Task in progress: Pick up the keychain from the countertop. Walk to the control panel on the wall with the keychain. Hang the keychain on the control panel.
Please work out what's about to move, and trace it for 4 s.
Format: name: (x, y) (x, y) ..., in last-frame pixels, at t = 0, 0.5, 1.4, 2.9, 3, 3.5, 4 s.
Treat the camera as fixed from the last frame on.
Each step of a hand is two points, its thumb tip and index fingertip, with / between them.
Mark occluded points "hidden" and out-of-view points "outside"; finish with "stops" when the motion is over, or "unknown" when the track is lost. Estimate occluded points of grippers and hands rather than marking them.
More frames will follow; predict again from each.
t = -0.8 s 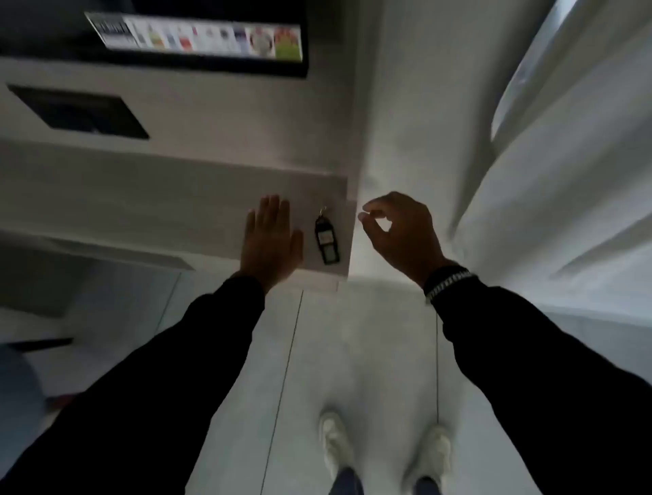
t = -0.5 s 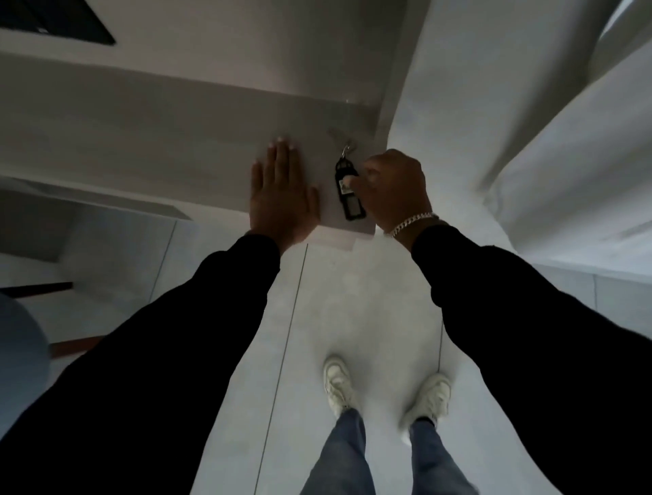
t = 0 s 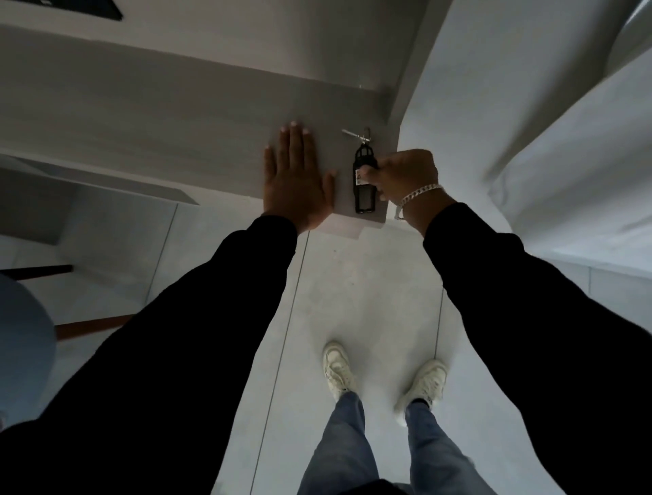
black tag keychain with silver key: (365, 177) (525, 236) outside hidden hidden hidden hidden
left hand: (331, 173)/(302, 133) (457, 185)/(439, 126) outside unknown
right hand: (360, 170)/(366, 179) (541, 233)/(531, 230) outside unknown

